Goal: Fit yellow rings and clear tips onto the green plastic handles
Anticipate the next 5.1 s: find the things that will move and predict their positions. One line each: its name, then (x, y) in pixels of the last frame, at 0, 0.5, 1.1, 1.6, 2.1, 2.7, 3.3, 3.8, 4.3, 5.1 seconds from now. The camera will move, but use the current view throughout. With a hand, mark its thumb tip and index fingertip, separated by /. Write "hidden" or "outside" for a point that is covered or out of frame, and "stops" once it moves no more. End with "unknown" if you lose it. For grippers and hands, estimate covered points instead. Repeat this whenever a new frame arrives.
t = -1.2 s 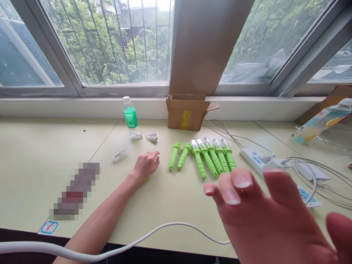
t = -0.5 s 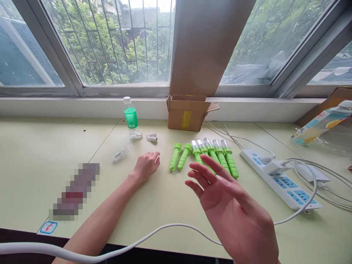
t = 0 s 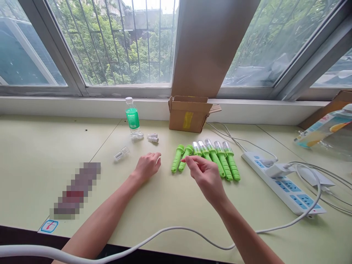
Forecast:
green plastic handle: (186, 157) (186, 157) (183, 156) (182, 155) (181, 148) (175, 149) (180, 147) (182, 147) (175, 147) (169, 155)
yellow ring: hidden hidden hidden (161, 158) (160, 154) (161, 160) (158, 159) (161, 161) (157, 155) (153, 152)
left hand: (159, 160)/(160, 158) (159, 168)/(151, 169) (148, 166)/(151, 167) (163, 160)/(164, 153) (159, 157)/(158, 150) (162, 158)/(159, 154) (158, 158)/(160, 157) (160, 160)/(163, 156) (157, 154)/(158, 152) (156, 151)/(155, 150)
right hand: (186, 159)/(182, 166) (185, 161)/(188, 163) (183, 163)/(187, 170) (183, 163)/(187, 170) (184, 156)/(187, 167) (178, 159)/(183, 169) (183, 156)/(184, 166) (185, 154)/(183, 162) (179, 159)/(178, 160) (182, 158)/(180, 163)

